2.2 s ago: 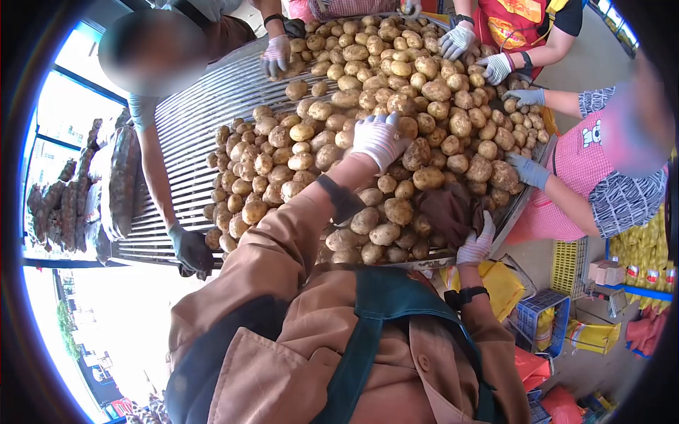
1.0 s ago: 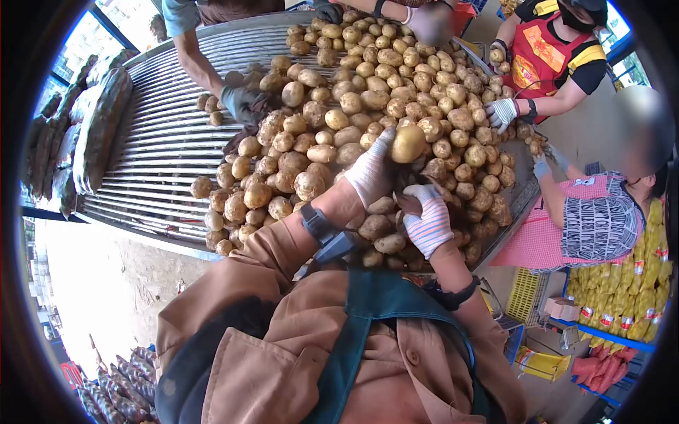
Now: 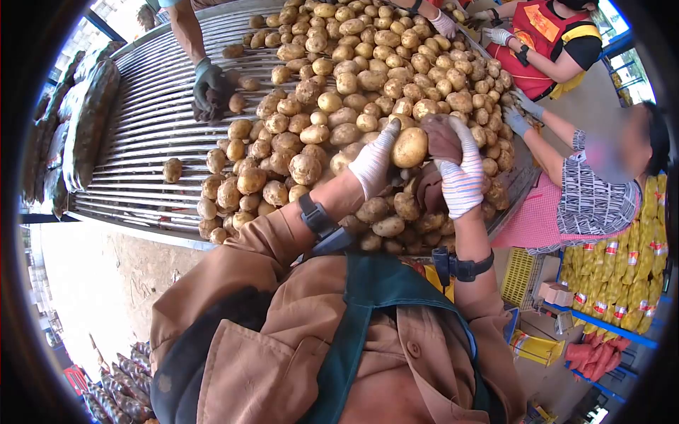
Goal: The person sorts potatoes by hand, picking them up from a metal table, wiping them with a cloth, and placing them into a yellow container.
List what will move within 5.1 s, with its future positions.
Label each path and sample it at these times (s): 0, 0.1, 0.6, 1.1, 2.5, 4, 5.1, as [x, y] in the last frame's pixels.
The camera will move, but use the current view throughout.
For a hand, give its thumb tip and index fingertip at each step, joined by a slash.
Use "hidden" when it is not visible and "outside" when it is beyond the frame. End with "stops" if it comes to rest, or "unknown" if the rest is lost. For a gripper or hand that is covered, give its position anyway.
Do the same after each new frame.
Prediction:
brown cloth: [437, 159] [427, 156] [421, 184] [434, 172] [451, 224] [449, 223] [479, 216]
round yellow potato: [410, 147] [406, 142] [417, 140] [393, 151] [444, 202] hidden hidden
mottled yellow potato: hidden hidden hidden hidden hidden [340, 91] [460, 210]
left hand: [396, 121]/[420, 137] [391, 114]/[418, 126] [404, 121]/[418, 126] [400, 155]/[396, 120] [453, 179]/[455, 188] [344, 97]/[344, 82] [469, 216]/[468, 193]
right hand: [432, 154]/[443, 124] [415, 163]/[421, 138] [418, 178]/[434, 148] [437, 182]/[448, 155] [466, 239]/[484, 229] [466, 237]/[478, 226] [469, 232]/[480, 215]

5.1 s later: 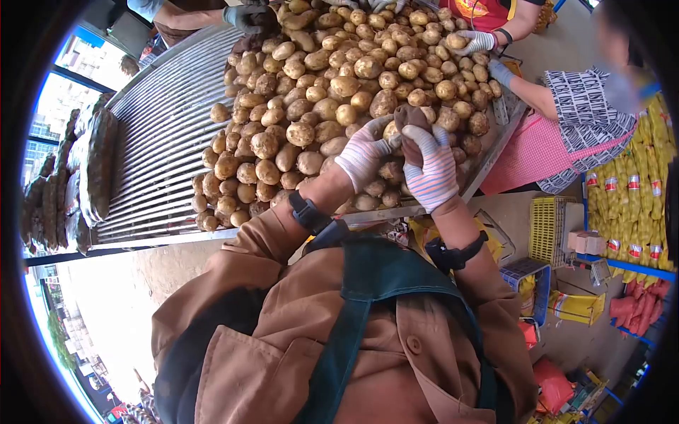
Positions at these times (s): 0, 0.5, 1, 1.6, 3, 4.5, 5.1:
brown cloth: [413, 132] [421, 167] [421, 161] [422, 168] [360, 98] [361, 101] [375, 109]
mottled yellow potato: [394, 135] [397, 127] [487, 209] hidden hidden hidden hidden
oval dirty potato: hidden hidden hidden [402, 124] [345, 104] [344, 93] [336, 95]
left hand: [399, 135]/[404, 119] [383, 130]/[398, 105] [492, 197]/[491, 202] [403, 121]/[398, 105] [334, 98]/[340, 89] [328, 83]/[341, 80] [320, 81]/[348, 86]
right hand: [413, 155]/[408, 129] [448, 177]/[456, 157] [444, 180]/[459, 165] [449, 181]/[458, 162] [366, 106]/[360, 75] [362, 110]/[353, 83] [382, 110]/[381, 74]

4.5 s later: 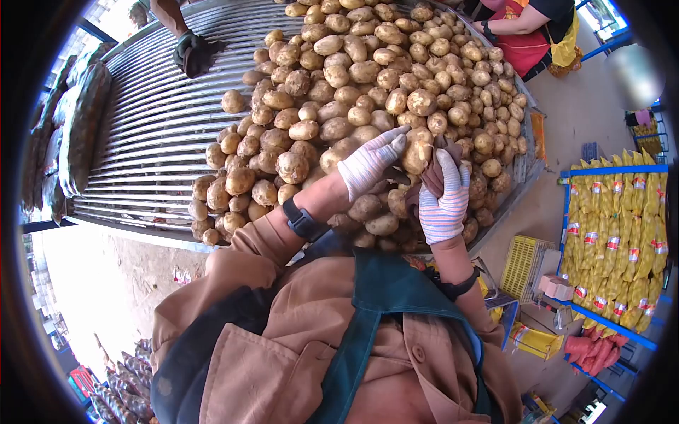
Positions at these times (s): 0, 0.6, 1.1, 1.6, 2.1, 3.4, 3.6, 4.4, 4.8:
brown cloth: [435, 172] [439, 177] [413, 174] [426, 158] [417, 159] [435, 176] [423, 186] [450, 215] [437, 215]
oval dirty potato: [416, 152] [405, 149] [403, 143] [406, 150] [399, 156] [396, 156] [396, 153] [491, 272] hidden
left hand: [408, 140]/[411, 129] [395, 130]/[417, 139] [393, 127]/[414, 136] [398, 123]/[423, 144] [394, 127]/[411, 145] [388, 135]/[406, 154] [389, 134]/[410, 153] [499, 264]/[501, 255] [504, 280]/[501, 265]
right hand: [430, 178]/[436, 152] [444, 179]/[458, 142] [413, 199]/[405, 179] [424, 173]/[431, 135] [418, 188]/[425, 149] [436, 188]/[436, 162] [428, 194]/[426, 171] [452, 241]/[466, 231] [447, 233]/[461, 223]

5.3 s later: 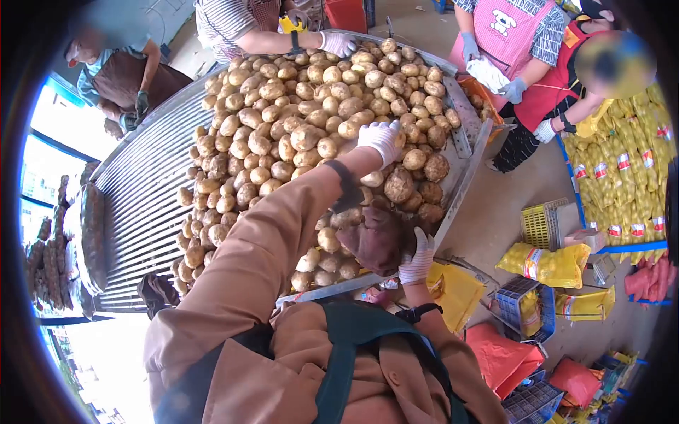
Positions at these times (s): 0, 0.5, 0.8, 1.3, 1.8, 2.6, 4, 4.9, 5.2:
brown cloth: [377, 240] [379, 239] [379, 238] [240, 190] [288, 192] [281, 202] [327, 230] [374, 231] [381, 230]
round pale potato: [394, 139] [376, 124] [307, 176] [285, 180] [267, 183] [254, 211] [255, 185] hidden hidden
left hand: [398, 149]/[396, 123] [377, 125]/[386, 116] [280, 162]/[306, 158] [259, 195]/[263, 184] [249, 179]/[269, 168] [239, 186]/[272, 184] [231, 173]/[263, 169] [463, 280]/[456, 271] [336, 191]/[343, 181]
right hand: [400, 246]/[419, 227] [405, 244]/[418, 228] [408, 232]/[417, 216] [248, 201]/[241, 181] [277, 209]/[290, 183] [282, 208]/[285, 187] [350, 216]/[356, 193] [408, 234]/[420, 222] [415, 233]/[423, 220]

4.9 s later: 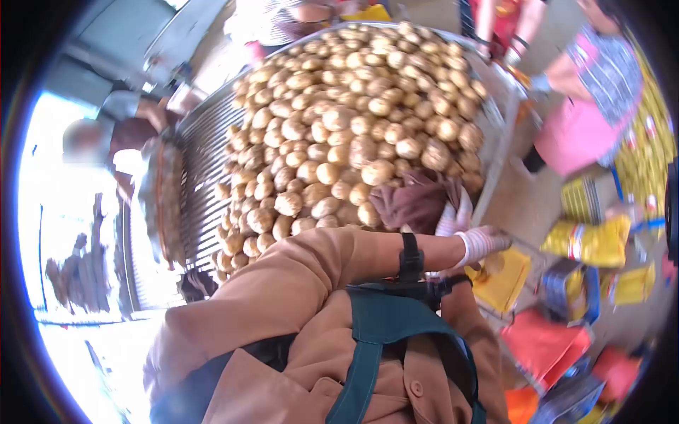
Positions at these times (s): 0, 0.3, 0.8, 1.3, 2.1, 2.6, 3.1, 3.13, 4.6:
brown cloth: [415, 202] [422, 202] [428, 205] [433, 206] [319, 152] [326, 165] [311, 167] [319, 165] [367, 197]
smooth oval potato: hidden hidden [256, 117] [249, 111] [305, 144] [304, 153] [291, 167] [291, 165] [305, 160]
left hand: [510, 243]/[502, 237] [372, 153]/[377, 146] [256, 117]/[250, 112] [235, 102]/[248, 102] [284, 134]/[313, 134] [278, 139]/[309, 135] [267, 145]/[309, 144] [266, 147]/[308, 144] [282, 151]/[316, 146]
right hand: [449, 203]/[460, 189] [456, 201]/[463, 187] [455, 189]/[455, 177] [458, 193]/[460, 181] [325, 198]/[310, 183] [315, 161]/[322, 132] [326, 176]/[309, 150] [331, 174]/[317, 148] [394, 195]/[388, 170]

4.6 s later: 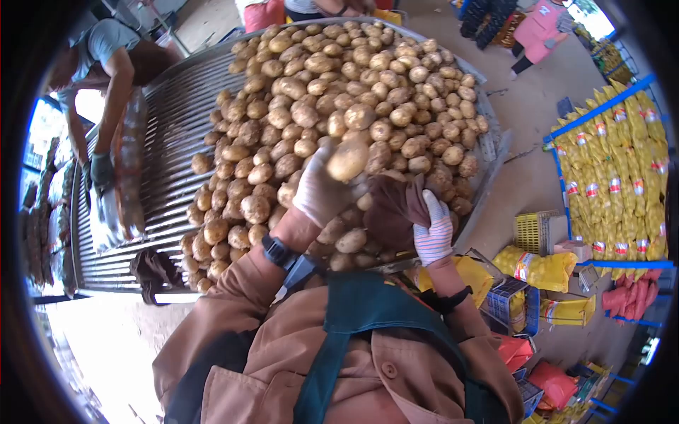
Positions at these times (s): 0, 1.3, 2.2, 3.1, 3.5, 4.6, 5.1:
brown cloth: [395, 210] [423, 217] [423, 221] [362, 159] [389, 192] [371, 186] [362, 180]
large oblong potato: hidden hidden [294, 88] [348, 169] [354, 155] [365, 157] [348, 157]
left hand: [326, 144]/[359, 148] [364, 144]/[366, 141] [294, 97]/[290, 80] [339, 148]/[371, 148] [329, 143]/[363, 144] [351, 152]/[374, 158] [339, 147]/[352, 145]
right hand: [419, 212]/[425, 191] [452, 218]/[460, 207] [447, 213]/[454, 202] [359, 188]/[353, 159] [395, 186]/[403, 154] [364, 201]/[361, 169] [356, 207]/[359, 162]

